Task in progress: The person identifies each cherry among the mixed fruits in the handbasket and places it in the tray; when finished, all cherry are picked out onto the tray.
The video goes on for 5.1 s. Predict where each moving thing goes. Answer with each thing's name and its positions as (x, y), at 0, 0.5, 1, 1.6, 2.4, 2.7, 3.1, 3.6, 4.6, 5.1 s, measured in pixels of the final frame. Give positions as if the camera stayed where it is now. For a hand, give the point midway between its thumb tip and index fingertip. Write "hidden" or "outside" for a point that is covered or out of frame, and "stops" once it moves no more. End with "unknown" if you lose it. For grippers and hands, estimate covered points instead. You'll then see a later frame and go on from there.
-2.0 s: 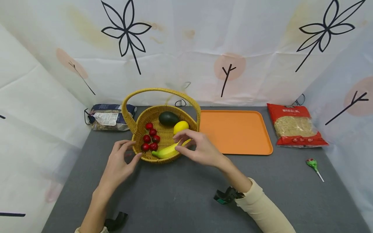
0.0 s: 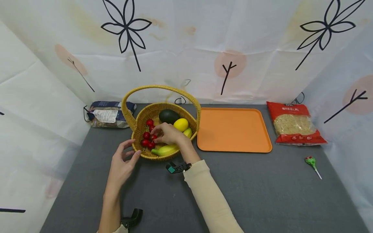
red cherry: (153, 137) (152, 132) (165, 135) (210, 120) (205, 116) stops
right hand: (151, 139) (151, 134) (165, 137) (208, 123) (203, 116) (203, 116) (206, 115) (207, 117) (150, 143) (149, 147)

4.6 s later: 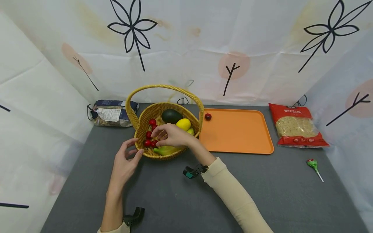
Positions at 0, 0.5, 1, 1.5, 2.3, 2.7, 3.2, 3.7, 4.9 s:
red cherry: (154, 144) (154, 144) (155, 144) (155, 142) (188, 136) (223, 118) stops
right hand: (153, 142) (151, 146) (152, 146) (153, 144) (186, 139) (223, 119) (222, 116) (220, 116) (200, 131)

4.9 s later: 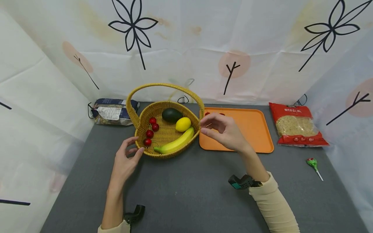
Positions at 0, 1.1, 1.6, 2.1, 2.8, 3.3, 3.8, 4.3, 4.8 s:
red cherry: (155, 127) (155, 127) (155, 128) (154, 129) (153, 130) (159, 127) (206, 123) (234, 115) (234, 117)
right hand: (200, 129) (150, 127) (151, 129) (152, 130) (150, 131) (156, 129) (203, 125) (232, 115) (232, 116)

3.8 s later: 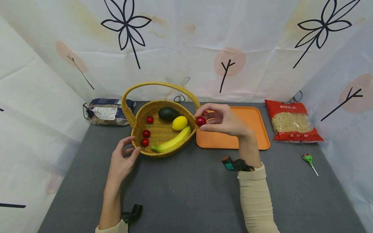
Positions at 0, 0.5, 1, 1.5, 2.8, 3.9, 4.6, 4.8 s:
red cherry: (200, 121) (230, 113) stops
right hand: (199, 124) (228, 113) (228, 114) (230, 112) (156, 132) (146, 131) (142, 136) (142, 137)

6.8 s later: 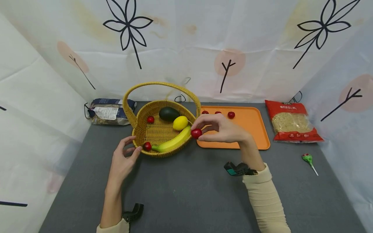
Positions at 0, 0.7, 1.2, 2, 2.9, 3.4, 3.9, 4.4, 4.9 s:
red cherry: (196, 133) (206, 130) stops
right hand: (195, 136) (204, 131) (204, 131) (201, 129) (146, 142) (146, 145) (145, 147) stops

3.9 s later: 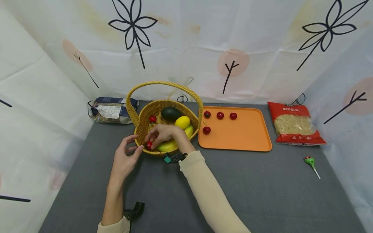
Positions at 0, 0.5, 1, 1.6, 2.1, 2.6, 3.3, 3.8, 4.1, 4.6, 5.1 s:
red cherry: (149, 145) (150, 145) (150, 147) (158, 134) (208, 131) (221, 125) (219, 129) stops
right hand: (147, 146) (147, 145) (146, 148) (156, 137) (206, 134) (219, 126) (218, 130) (219, 129) (222, 125) (202, 131) (158, 129)

